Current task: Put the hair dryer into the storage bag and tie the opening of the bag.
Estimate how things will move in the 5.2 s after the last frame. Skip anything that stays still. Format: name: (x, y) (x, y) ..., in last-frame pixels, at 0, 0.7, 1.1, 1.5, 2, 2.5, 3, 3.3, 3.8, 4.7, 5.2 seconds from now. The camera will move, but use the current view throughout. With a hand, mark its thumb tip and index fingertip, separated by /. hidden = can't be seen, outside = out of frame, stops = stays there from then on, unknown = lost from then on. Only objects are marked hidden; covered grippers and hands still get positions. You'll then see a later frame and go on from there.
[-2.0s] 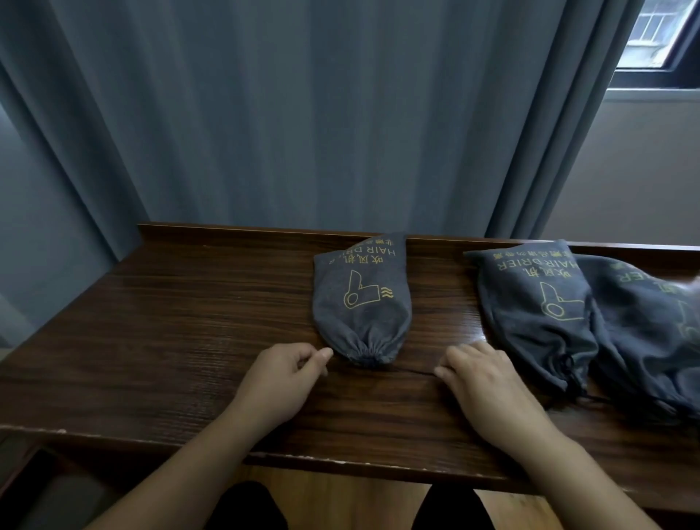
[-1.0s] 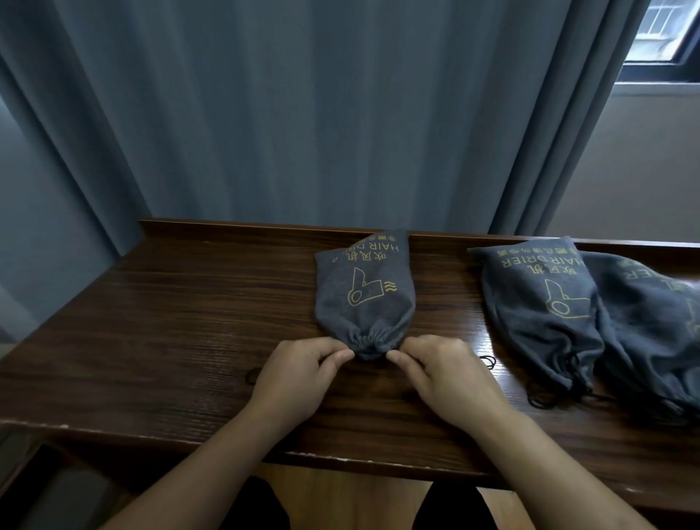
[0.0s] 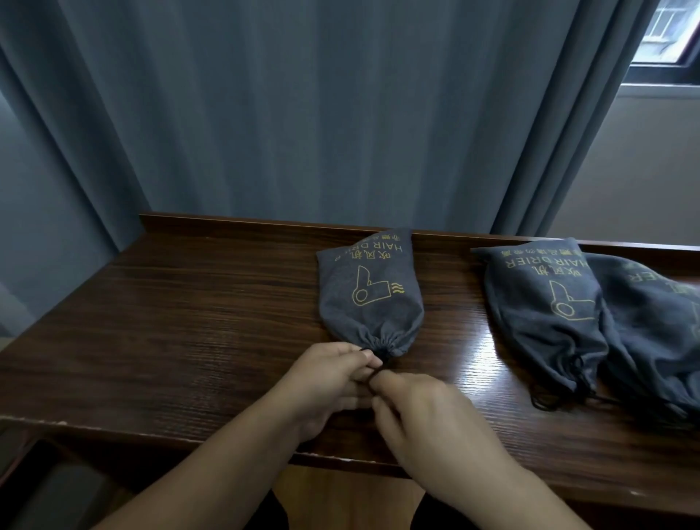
left hand: (371, 353)/(383, 367) (367, 350)/(377, 364) (369, 352)/(380, 365) (375, 362)/(377, 367) (361, 360)/(382, 363) (376, 367)/(378, 365) (375, 368)/(375, 367) (363, 364)/(364, 367) (358, 349)/(358, 355) (334, 321)/(341, 319) (376, 321)/(387, 321)
right hand: (372, 400)/(365, 396) (378, 369)/(390, 336) (381, 375)/(385, 378) (389, 374)/(387, 373) (380, 363)/(382, 366) (381, 365)/(380, 369) (384, 364)/(371, 369) (391, 357)/(395, 350) (381, 366)/(401, 324) (414, 362)/(435, 384) (407, 381)/(418, 396)

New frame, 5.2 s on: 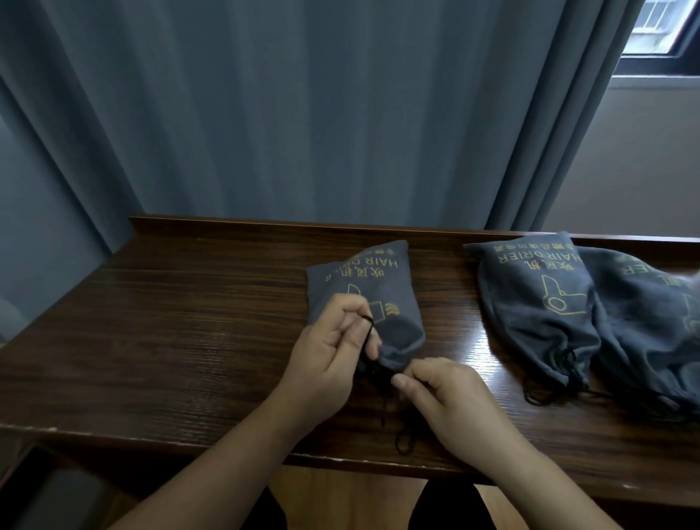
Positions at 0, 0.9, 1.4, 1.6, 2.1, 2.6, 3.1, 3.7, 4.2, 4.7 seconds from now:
gray drawstring hair dryer bag: (366, 301) (358, 316) (356, 316) (356, 317) stops
left hand: (365, 320)/(375, 320) (367, 358)/(383, 343) (362, 358)/(372, 314) (365, 361)/(376, 321) (370, 365)/(365, 304) (371, 396)/(368, 364) (374, 379)/(384, 366) (377, 407)/(363, 393) (361, 378)/(369, 371) (325, 388)/(324, 394)
right hand: (398, 379)/(409, 394) (392, 332)/(397, 333) (375, 375)/(373, 374) (381, 372)/(381, 377) (371, 387)/(366, 385) (374, 383)/(378, 394) (374, 383)/(382, 392) (367, 383)/(368, 388) (368, 377)/(368, 381) (375, 385)/(380, 395)

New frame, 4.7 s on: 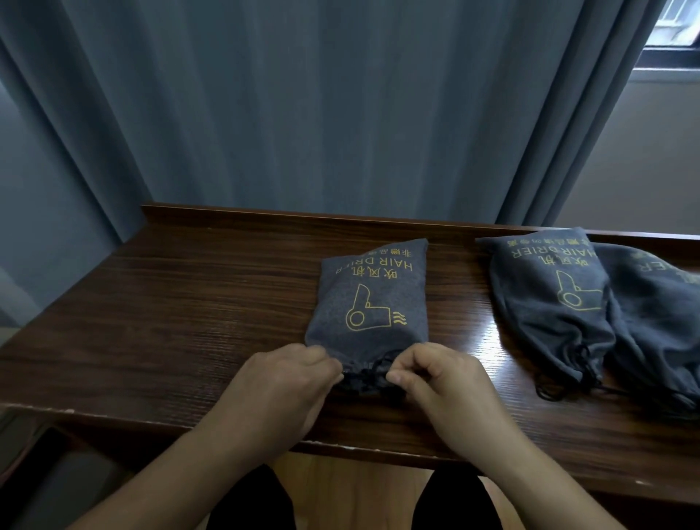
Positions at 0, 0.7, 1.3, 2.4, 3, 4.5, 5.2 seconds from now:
gray drawstring hair dryer bag: (369, 313) (369, 315) (371, 314) (384, 302) (391, 290) (407, 259) (411, 255)
gray drawstring hair dryer bag: (555, 299) (555, 299) (555, 299) (555, 299) (555, 299) (546, 277) (493, 262)
left hand: (339, 378)/(337, 383) (339, 381)/(336, 395) (343, 377)/(342, 392) (379, 318)/(377, 276) (386, 305)/(382, 263) (420, 288)/(409, 234) (436, 282)/(422, 235)
right hand: (388, 376)/(394, 386) (389, 390)/(409, 408) (401, 381)/(416, 399) (388, 325)/(401, 272) (394, 310)/(405, 258) (526, 274)/(554, 239) (609, 260)/(645, 242)

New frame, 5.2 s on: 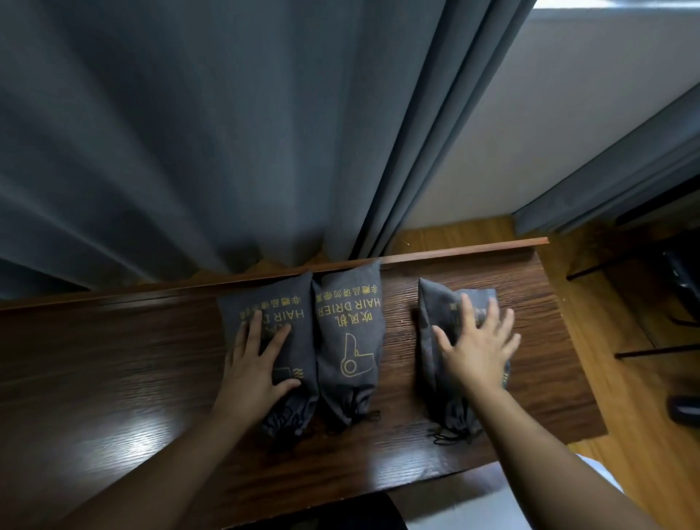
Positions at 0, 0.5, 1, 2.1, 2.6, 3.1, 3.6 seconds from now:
gray drawstring hair dryer bag: (276, 352) (276, 352) (273, 354) outside outside outside outside
gray drawstring hair dryer bag: (349, 340) (349, 340) (344, 343) (75, 386) (28, 391) (25, 392) (14, 397)
gray drawstring hair dryer bag: (459, 352) (424, 340) (402, 342) (176, 381) (145, 381) (144, 382) (135, 385)
left hand: (300, 379)/(285, 320) (300, 378)/(286, 321) (296, 377)/(282, 321) (11, 420)/(5, 353) outside outside outside
right hand: (436, 327)/(466, 299) (411, 325)/(443, 290) (367, 350)/(396, 290) (87, 424)/(141, 333) (46, 422)/(95, 332) (51, 428)/(82, 347) (67, 420)/(86, 352)

